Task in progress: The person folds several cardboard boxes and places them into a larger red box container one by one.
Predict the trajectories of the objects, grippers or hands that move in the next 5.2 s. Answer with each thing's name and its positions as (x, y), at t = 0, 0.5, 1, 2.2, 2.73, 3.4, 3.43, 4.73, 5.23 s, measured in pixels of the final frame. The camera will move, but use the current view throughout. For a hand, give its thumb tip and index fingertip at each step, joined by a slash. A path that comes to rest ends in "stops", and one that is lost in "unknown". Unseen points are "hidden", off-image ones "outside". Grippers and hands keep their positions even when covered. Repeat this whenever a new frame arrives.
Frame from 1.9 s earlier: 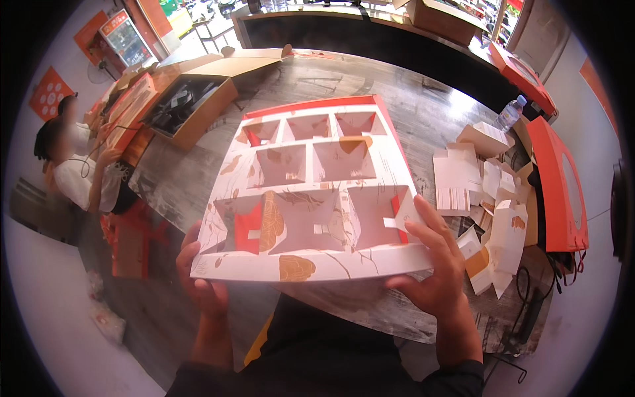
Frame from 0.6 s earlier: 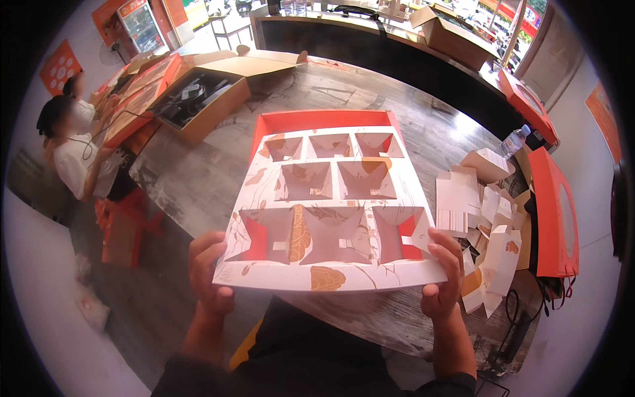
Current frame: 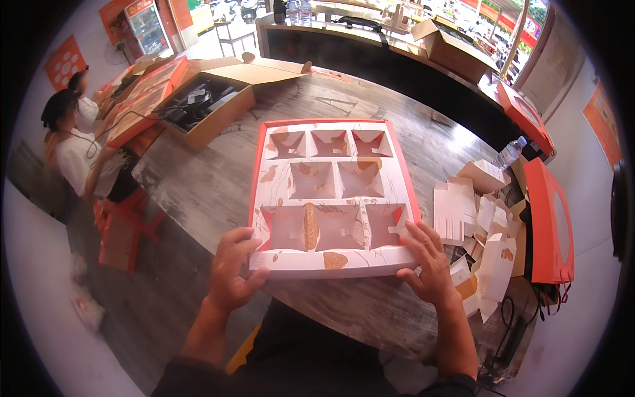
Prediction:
left hand: (271, 270)/(258, 245) (274, 261)/(269, 241) (272, 249)/(269, 234) (296, 256)/(304, 202) (275, 253)/(286, 218) (276, 247)/(292, 201) (275, 248)/(291, 201) (332, 164)/(315, 130) (333, 167)/(316, 134)
right hand: (397, 267)/(408, 235) (404, 262)/(411, 239) (403, 261)/(402, 236) (357, 175)/(372, 140) (354, 173)/(367, 140) (352, 173)/(363, 139) (350, 173)/(361, 139) (366, 259)/(366, 214) (382, 264)/(367, 236)

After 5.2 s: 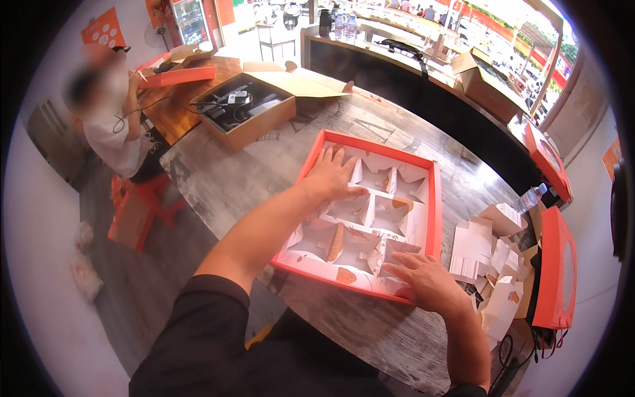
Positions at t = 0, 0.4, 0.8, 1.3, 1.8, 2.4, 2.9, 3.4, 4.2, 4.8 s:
white compartment insert tray: (359, 218) (368, 227) (368, 234) (395, 233) (400, 238) (396, 236) (392, 232) (387, 230) (393, 240) (374, 233)
large red box base: (359, 218) (365, 225) (357, 230) (370, 218) (375, 222) (371, 220) (369, 217) (362, 219) (367, 227) (356, 222)
white carton with gold leaf print: (503, 306) (503, 306) (503, 306) (500, 300) (454, 265) (452, 264) (451, 240) (463, 204) (453, 170) (453, 170)
white carton with gold band: hidden hidden (476, 314) (476, 314) (476, 314) (456, 309) (442, 284) (437, 235) (436, 209) (450, 197)
flat white carton blank with striped label: (470, 249) (470, 249) (470, 249) (470, 249) (470, 249) (470, 249) (470, 249) (492, 235) stops
left hand: (364, 192)/(350, 156) (295, 179)/(313, 173) (272, 227)/(280, 204) (321, 267)/(324, 252) (324, 269)/(329, 260) (313, 265)/(317, 255) (309, 263)/(313, 253) (300, 271)/(305, 262) (316, 280)/(318, 272) (321, 281)/(325, 276)
right hand: (398, 292)/(388, 264) (434, 297)/(438, 292) (464, 311)/(482, 299) (477, 314)/(506, 307) (426, 312)/(463, 283) (434, 334)/(475, 306) (424, 307)/(459, 286) (416, 263)/(440, 248) (442, 245)/(455, 227) (436, 225)/(447, 205)

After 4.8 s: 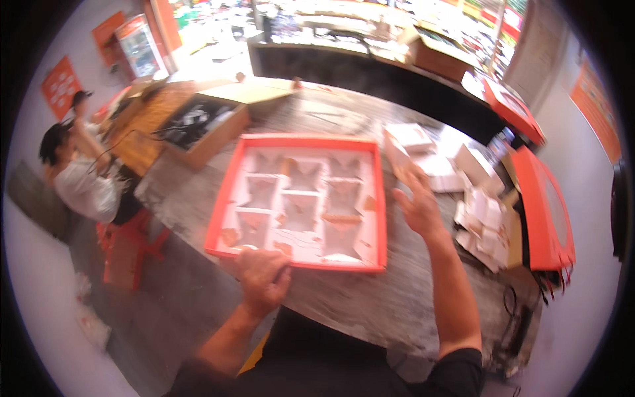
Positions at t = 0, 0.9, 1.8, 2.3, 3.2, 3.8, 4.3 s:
white compartment insert tray: (300, 203) (313, 205) (322, 205) (340, 205) (337, 190) stops
large red box base: (300, 202) (314, 204) (323, 205) (340, 204) (337, 192) stops
white carton with gold band: (399, 159) (407, 141) (433, 168) stops
white carton with fine line print: (487, 213) (487, 213) (494, 197) (401, 184) (295, 230) (330, 230) (333, 209)
left hand: (284, 268)/(285, 261) (294, 273)/(296, 260) (305, 280)/(307, 262) (328, 288)/(329, 263) (256, 226)/(305, 212) (300, 212)/(354, 219) (333, 204)/(352, 198)
right hand: (394, 191)/(402, 169) (402, 187)/(413, 164) (499, 204)/(502, 202) (443, 206)/(439, 188) (326, 287)/(331, 234) (361, 230)/(359, 193) (378, 204)/(376, 178)

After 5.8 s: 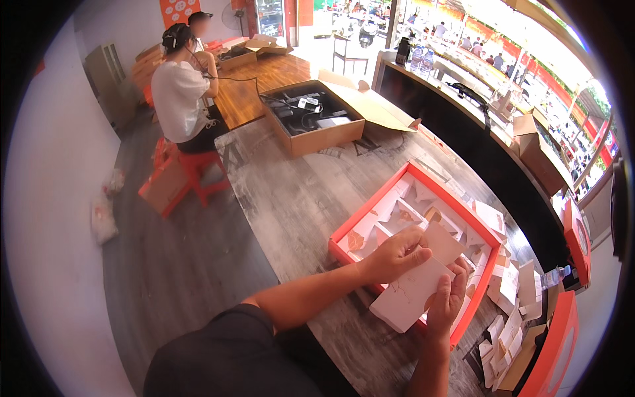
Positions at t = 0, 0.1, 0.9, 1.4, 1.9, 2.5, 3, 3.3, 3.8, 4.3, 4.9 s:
white carton with fine line print: (418, 279) (418, 281) (408, 286) (405, 287) (401, 289) (405, 292) (409, 300) (436, 301) (440, 247) (431, 267) (419, 268)
left hand: (429, 253)/(423, 253) (430, 254)/(422, 252) (426, 260)/(438, 244) (418, 261)/(433, 253) (422, 255)/(429, 257) (422, 258)/(432, 258) (423, 265)/(435, 261) (412, 280)/(447, 264) (424, 259)/(426, 229) (422, 260)/(427, 243) (419, 248)/(418, 243)
right hand: (445, 276)/(445, 267) (444, 276)/(444, 268) (444, 278)/(446, 269) (440, 277)/(444, 270) (438, 277)/(441, 273) (440, 275)/(439, 269) (452, 272)/(441, 272) (465, 270)/(451, 269) (461, 277)/(466, 252) (438, 278)/(452, 258) (433, 275)/(446, 263)

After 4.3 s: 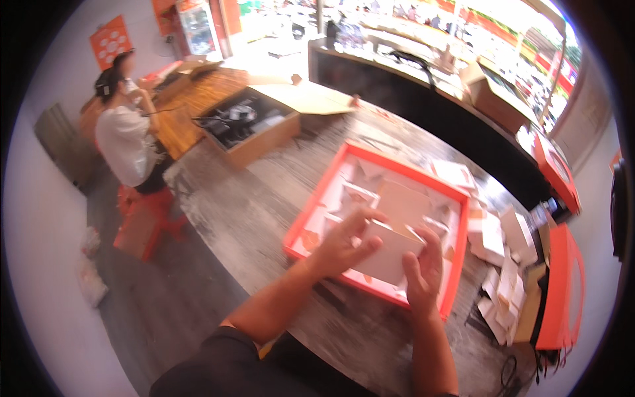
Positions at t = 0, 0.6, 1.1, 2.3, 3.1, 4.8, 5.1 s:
white carton with fine line print: (391, 243) (376, 248) (369, 249) (372, 259) (375, 253) (331, 175) (360, 160)
left hand: (377, 240)/(380, 220) (372, 228)/(371, 222) (377, 233)/(374, 211) (378, 231)/(385, 235) (371, 258)/(388, 240) (317, 194)/(318, 161) (343, 171)/(353, 145)
right hand: (402, 252)/(412, 227) (397, 251)/(408, 234) (388, 255)/(396, 236) (395, 249)/(394, 238) (386, 275)/(397, 259) (352, 271)/(370, 228) (340, 301)/(344, 259)

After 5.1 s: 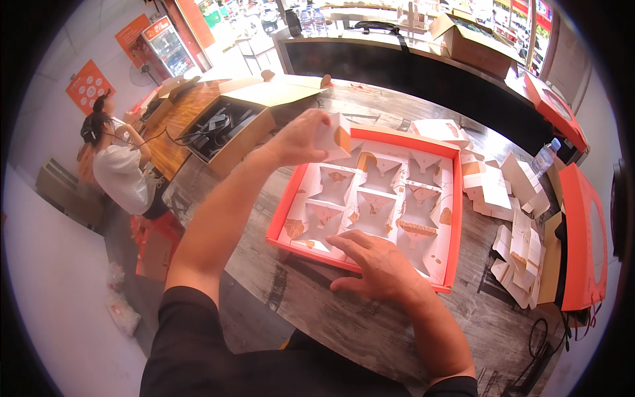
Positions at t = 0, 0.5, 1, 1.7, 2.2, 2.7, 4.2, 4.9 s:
white carton with gold leaf print: (438, 130) (438, 130) (438, 130) (438, 130) (438, 130) (458, 135) (386, 233) (383, 240)
white carton with fine line print: (332, 137) (345, 153) (342, 160) hidden hidden (339, 158) stops
left hand: (323, 152)/(327, 124) (337, 164)/(354, 133) (356, 175)/(353, 140) (349, 175)/(347, 141) (433, 138)/(421, 103) (448, 143)/(440, 114) (373, 213)/(377, 189) (375, 206)/(370, 195)
right hand: (335, 285)/(334, 241) (343, 279)/(333, 243) (343, 274)/(334, 245) (334, 281)/(334, 263) (328, 280)/(329, 264) (340, 274)/(340, 257) (409, 210)/(409, 190) (415, 210)/(417, 192)

